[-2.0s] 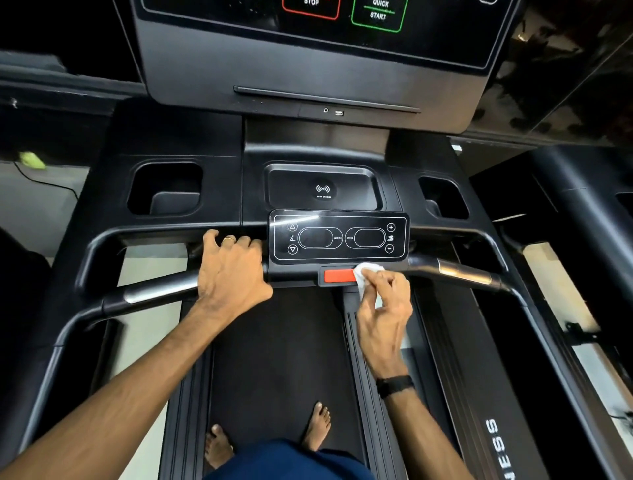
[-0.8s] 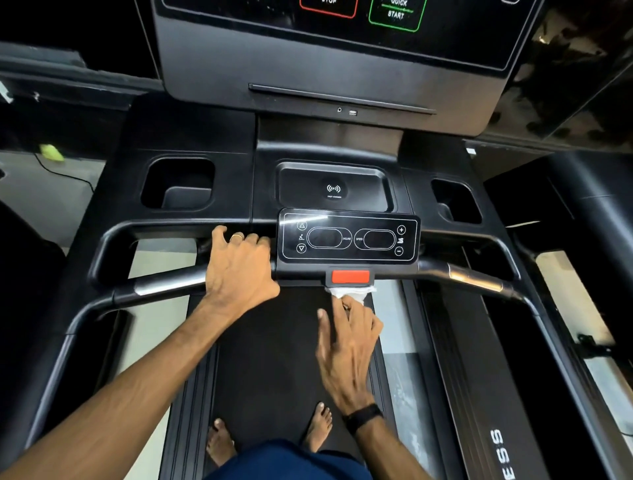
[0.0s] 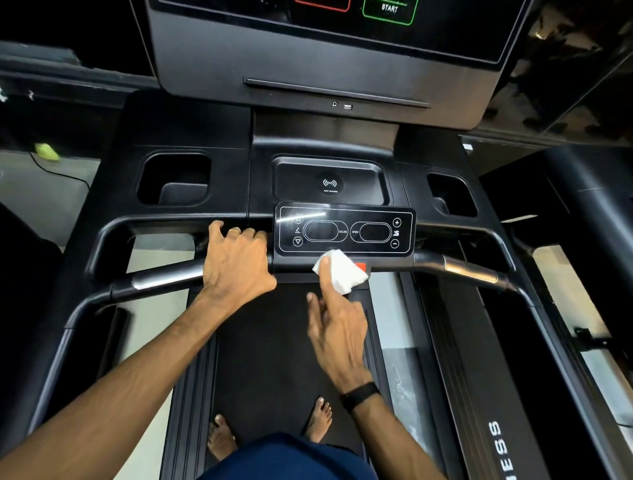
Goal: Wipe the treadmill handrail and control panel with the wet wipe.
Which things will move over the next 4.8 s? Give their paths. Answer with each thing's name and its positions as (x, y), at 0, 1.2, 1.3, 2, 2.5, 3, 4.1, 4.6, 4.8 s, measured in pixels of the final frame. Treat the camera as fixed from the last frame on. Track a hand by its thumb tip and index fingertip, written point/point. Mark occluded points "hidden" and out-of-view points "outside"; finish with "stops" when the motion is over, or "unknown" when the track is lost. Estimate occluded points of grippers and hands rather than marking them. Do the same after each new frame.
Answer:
white wet wipe: (341, 271) (406, 281) (406, 279) (448, 253) (459, 253) (502, 279) (489, 276) (441, 260) (507, 275)
left hand: (261, 272)/(253, 259) (263, 275)/(259, 220) (264, 277)/(260, 216) (349, 256)/(322, 203) (444, 225)/(393, 213) (471, 217)/(410, 224) (460, 218)/(404, 229) stops
right hand: (317, 294)/(330, 257) (388, 290)/(387, 276) (388, 293)/(387, 278) (444, 252)/(439, 247) (438, 262)/(445, 247) (465, 293)/(491, 278) (476, 311)/(489, 275) (434, 248)/(462, 263) (508, 241)/(499, 279)

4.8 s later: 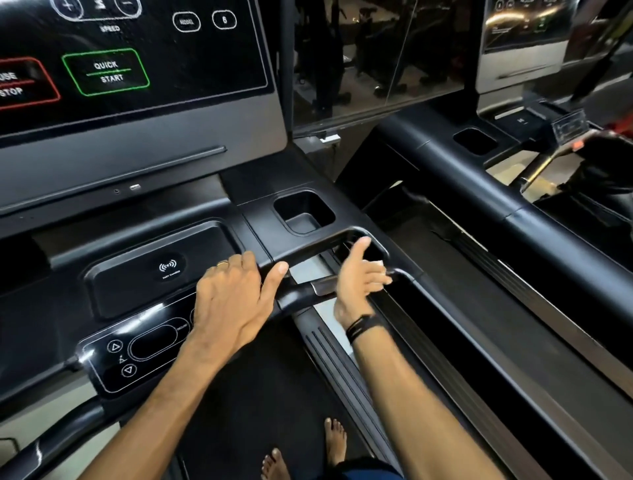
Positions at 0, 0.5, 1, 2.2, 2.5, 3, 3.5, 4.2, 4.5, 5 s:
white wet wipe: (377, 266) (356, 289) hidden hidden (295, 287) (299, 294) (296, 291) (291, 225) (285, 225) (281, 225)
left hand: (284, 259)/(251, 284) (276, 261)/(250, 278) (279, 259)/(249, 280) (277, 258)/(250, 279) (268, 257)/(250, 278) (271, 260)/(250, 276) (277, 263)/(250, 271) (262, 234)/(249, 276) (251, 218)/(245, 262) (263, 202)/(261, 253)
right hand: (359, 239)/(376, 270) (350, 259)/(359, 289) (351, 276)/(305, 280) (348, 257)/(351, 277) (300, 286)/(296, 294) (301, 309)/(304, 281) (296, 312)/(294, 280) (294, 219)/(280, 213) (290, 248)/(274, 224) (280, 226)/(301, 239)

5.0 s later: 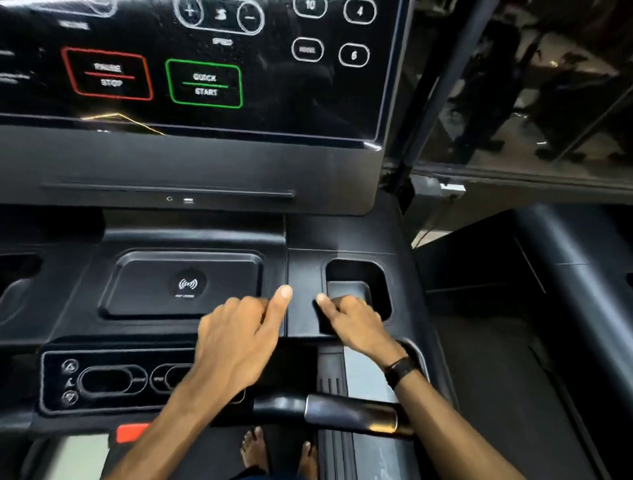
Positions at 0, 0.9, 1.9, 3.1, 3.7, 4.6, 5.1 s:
white wet wipe: (312, 306) (302, 305) (394, 244) (420, 283) (307, 335) (396, 350) (390, 346)
left hand: (290, 285)/(272, 328) (270, 297)/(267, 264) (272, 301)/(288, 257) (287, 274)/(314, 244) (283, 282)/(315, 241) (288, 281)/(316, 242) (288, 281)/(315, 242)
right hand: (319, 295)/(336, 321) (282, 356)/(282, 307) (367, 261)/(379, 238) (391, 306)/(413, 285) (330, 355)/(305, 325) (378, 360)/(426, 289) (367, 350)/(436, 280)

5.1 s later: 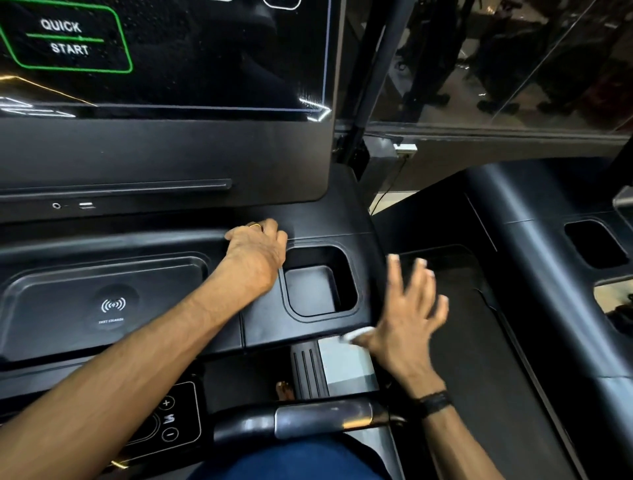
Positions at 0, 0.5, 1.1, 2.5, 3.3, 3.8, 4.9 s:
white wet wipe: (358, 335) (390, 364) (377, 307) (320, 297) (320, 277) hidden (333, 265)
right hand: (335, 342)/(400, 259) (375, 352)/(453, 309) (359, 306)/(399, 303) (308, 307)/(305, 305) (276, 317)/(308, 296) (282, 300)/(296, 301) (341, 285)/(336, 267)

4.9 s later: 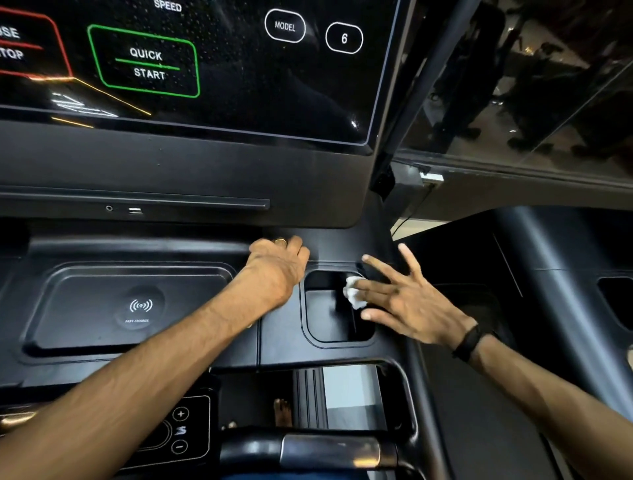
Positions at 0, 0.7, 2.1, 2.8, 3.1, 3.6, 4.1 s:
white wet wipe: (354, 292) (334, 328) (313, 280) (362, 255) (299, 237) (267, 233) (389, 270)
left hand: (253, 304)/(293, 247) (249, 307)/(291, 245) (245, 307)/(288, 249) (248, 311)/(292, 249) (248, 315)/(293, 249) (247, 319)/(278, 269) (245, 314)/(284, 262)
right hand: (361, 314)/(357, 295) (326, 341)/(330, 342) (302, 282)/(306, 285) (342, 269)/(373, 252) (299, 254)/(309, 225) (289, 247)/(280, 231) (373, 286)/(385, 261)

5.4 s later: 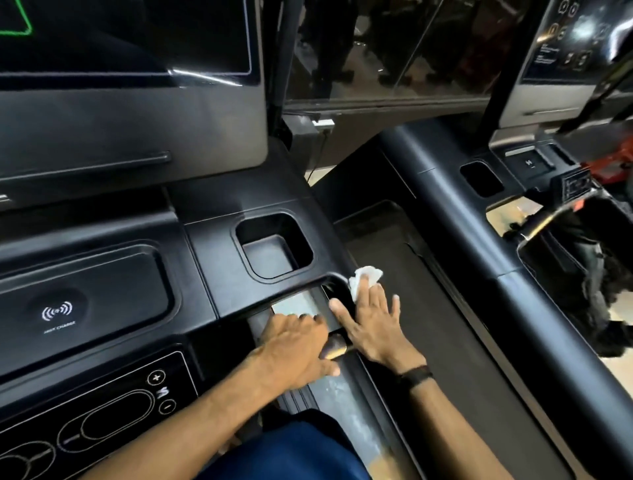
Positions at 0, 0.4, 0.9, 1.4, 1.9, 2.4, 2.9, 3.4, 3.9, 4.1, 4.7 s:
white wet wipe: (364, 281) (379, 293) (422, 348) (436, 386) (438, 374) (456, 385) (450, 390) (420, 341) (426, 341) (458, 379) (452, 383)
left hand: (336, 363)/(316, 330) (304, 358)/(308, 338) (310, 359)/(308, 338) (363, 366)/(322, 339) (408, 342)/(393, 320) (416, 313)/(404, 300) (418, 315)/(400, 314) (421, 311)/(399, 314) (420, 307)/(401, 312) (422, 309)/(401, 312) (456, 356)/(424, 348)
right hand: (337, 301)/(363, 288) (350, 312)/(375, 304) (388, 346)/(398, 342) (401, 395)/(410, 378) (422, 402)/(427, 376) (426, 381)/(436, 395) (407, 372)/(433, 413) (403, 330)/(403, 369) (425, 322)/(401, 347) (439, 346)/(431, 391) (434, 384)/(438, 389)

